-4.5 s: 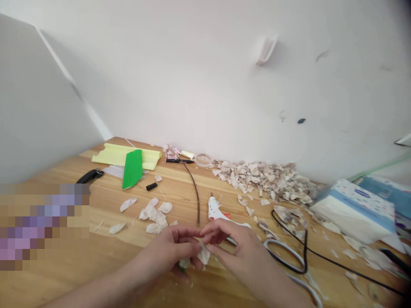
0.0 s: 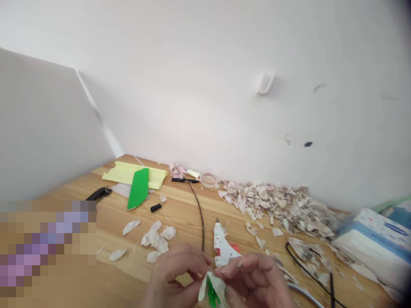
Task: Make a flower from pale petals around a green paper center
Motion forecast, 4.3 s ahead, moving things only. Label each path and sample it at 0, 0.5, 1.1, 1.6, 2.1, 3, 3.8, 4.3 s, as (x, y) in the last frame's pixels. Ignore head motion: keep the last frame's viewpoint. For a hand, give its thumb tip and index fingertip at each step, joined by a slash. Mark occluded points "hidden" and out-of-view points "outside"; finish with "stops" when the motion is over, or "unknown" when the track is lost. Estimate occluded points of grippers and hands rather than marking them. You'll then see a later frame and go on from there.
flower with green paper center: (213, 293) (215, 280) (217, 283) (218, 281) (222, 292) (224, 299) (224, 297) (222, 294)
pale petal: (217, 281) (217, 267) (219, 271) (218, 270) (218, 277) (221, 283) stops
left hand: (219, 279)/(219, 283) (211, 273)/(217, 277) (209, 281)/(214, 286) (210, 286)/(213, 294) (207, 290)/(213, 300) (209, 300)/outside (207, 302)/outside (204, 295)/outside

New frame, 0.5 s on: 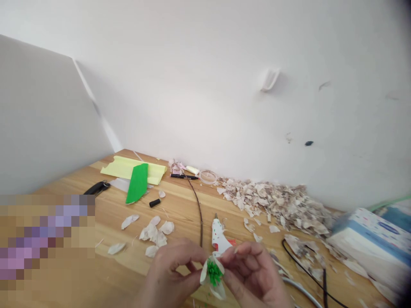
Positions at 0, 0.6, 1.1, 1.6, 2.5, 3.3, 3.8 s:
flower with green paper center: (214, 274) (216, 276) (217, 275) (220, 285) (222, 291) (221, 289) (220, 287)
pale petal: (216, 261) (218, 265) (217, 264) (217, 271) (219, 276) stops
left hand: (210, 267)/(216, 271) (207, 274)/(213, 280) (209, 280)/(211, 287) (205, 283)/(211, 292) (207, 292)/(213, 304) (205, 294)/(212, 303) (202, 287)/(210, 300)
right hand: (222, 270)/(236, 258) (219, 271)/(234, 262) (227, 266)/(235, 255) (227, 268)/(228, 259) (236, 278)/(226, 258) (234, 280)/(226, 261) (236, 272)/(228, 262)

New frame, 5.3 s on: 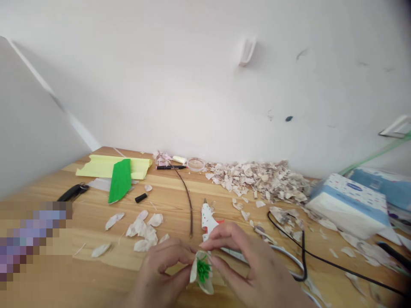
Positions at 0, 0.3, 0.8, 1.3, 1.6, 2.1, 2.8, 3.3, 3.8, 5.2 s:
flower with green paper center: (203, 271) (206, 282) (207, 297) (208, 294) (209, 291) (209, 291) (210, 297) stops
pale petal: (203, 256) (206, 264) (206, 281) (207, 277) (207, 274) (207, 276) (207, 280) (208, 282) (208, 284) (207, 281)
left hand: (196, 260)/(198, 272) (197, 268)/(204, 271) (202, 279)/(206, 284) (199, 273)/(207, 284) (203, 273)/(208, 275) (201, 275)/(205, 289) (201, 278)/(211, 291) (202, 281)/(210, 290) (200, 278)/(205, 299) (204, 285)/(207, 301)
right hand: (215, 253)/(209, 244) (224, 270)/(207, 257) (223, 280)/(204, 279) (218, 274)/(205, 271) (221, 273)/(206, 268) (218, 275)/(206, 272) (219, 282)/(205, 275) (222, 289)/(207, 283) (224, 287)/(208, 283) (220, 280)/(207, 271)

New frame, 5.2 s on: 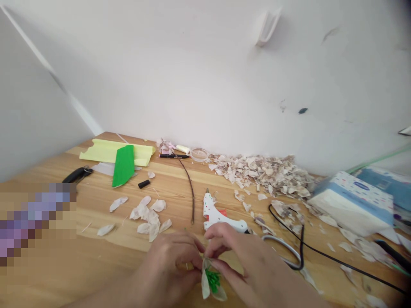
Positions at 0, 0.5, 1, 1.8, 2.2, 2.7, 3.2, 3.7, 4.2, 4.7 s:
flower with green paper center: (213, 280) (190, 236) (170, 206) (112, 191) (116, 194) (139, 210) (139, 217) (142, 218) (144, 221) (146, 221)
pale petal: (208, 264) (188, 226) hidden hidden hidden hidden hidden hidden hidden hidden
pale petal: (159, 205) (159, 205) (159, 205) (159, 205) (157, 207) (159, 204) (155, 202) (146, 206) (147, 208) (151, 208)
left hand: (205, 267)/(207, 281) (193, 239)/(189, 241) (179, 214)/(174, 213) (121, 194)/(118, 198) (116, 198)/(117, 197) (142, 216)/(146, 213) (143, 219)/(146, 217) (139, 219)/(144, 215) (141, 223)/(147, 219) (146, 222)/(148, 221)
right hand: (220, 264)/(209, 256) (230, 224)/(227, 209) (215, 222)/(217, 214) (169, 211)/(165, 221) (162, 203)/(158, 198) (168, 198)/(164, 198) (163, 201)/(158, 203) (156, 209)/(149, 207) (158, 208)/(157, 198) (153, 209)/(160, 198)

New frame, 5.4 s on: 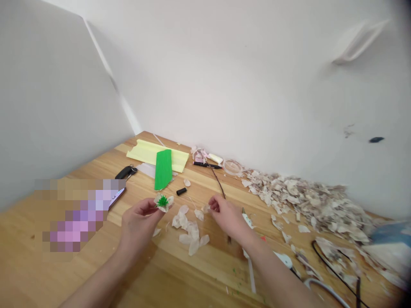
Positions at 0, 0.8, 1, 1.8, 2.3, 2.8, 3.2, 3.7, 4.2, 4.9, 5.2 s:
flower with green paper center: (163, 202) (156, 196) (159, 199) (189, 228) (165, 207) (163, 207) (166, 208) (179, 219) (197, 242) (203, 255) (204, 254)
pale petal: hidden hidden (185, 219) (205, 224) (217, 252) (207, 262) (207, 262) (207, 262) (207, 262) hidden hidden
pale petal: hidden hidden hidden hidden (198, 217) (190, 214) (184, 211) (205, 227) (216, 231) (210, 239) (210, 240)
left hand: (169, 206)/(166, 206) (162, 201)/(160, 201) (165, 203)/(162, 202) (198, 237)/(195, 237) (174, 209)/(167, 215) (165, 209)/(165, 210) (166, 211)/(165, 211) (187, 225)/(183, 229) (195, 242)/(197, 246) (196, 246)/(201, 253) (195, 249)/(200, 254)
right hand: (210, 208)/(209, 206) (191, 220)/(188, 215) (189, 227)/(180, 215) (205, 223)/(207, 211) (216, 245)/(216, 239) (188, 220)/(177, 211) (197, 221)/(186, 213) (206, 231)/(204, 218) (216, 225)/(218, 225) (207, 235)/(204, 224) (211, 238)/(203, 222)

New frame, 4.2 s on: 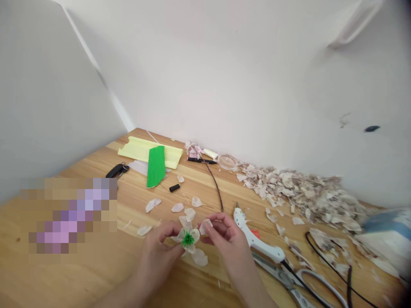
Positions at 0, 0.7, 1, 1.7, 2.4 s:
flower with green paper center: (187, 239) (193, 251) (195, 250) (220, 291) (218, 235)
pale petal: (205, 227) (198, 235) (198, 236) (224, 229) (232, 240)
left hand: (185, 239)/(187, 243) (187, 242)/(190, 249) (186, 245)/(190, 251) (206, 268)/(213, 278) (226, 243)/(238, 232)
right hand: (205, 221)/(208, 221) (196, 231)/(194, 221) (198, 235)/(192, 219) (223, 226)/(224, 224) (229, 245)/(232, 227)

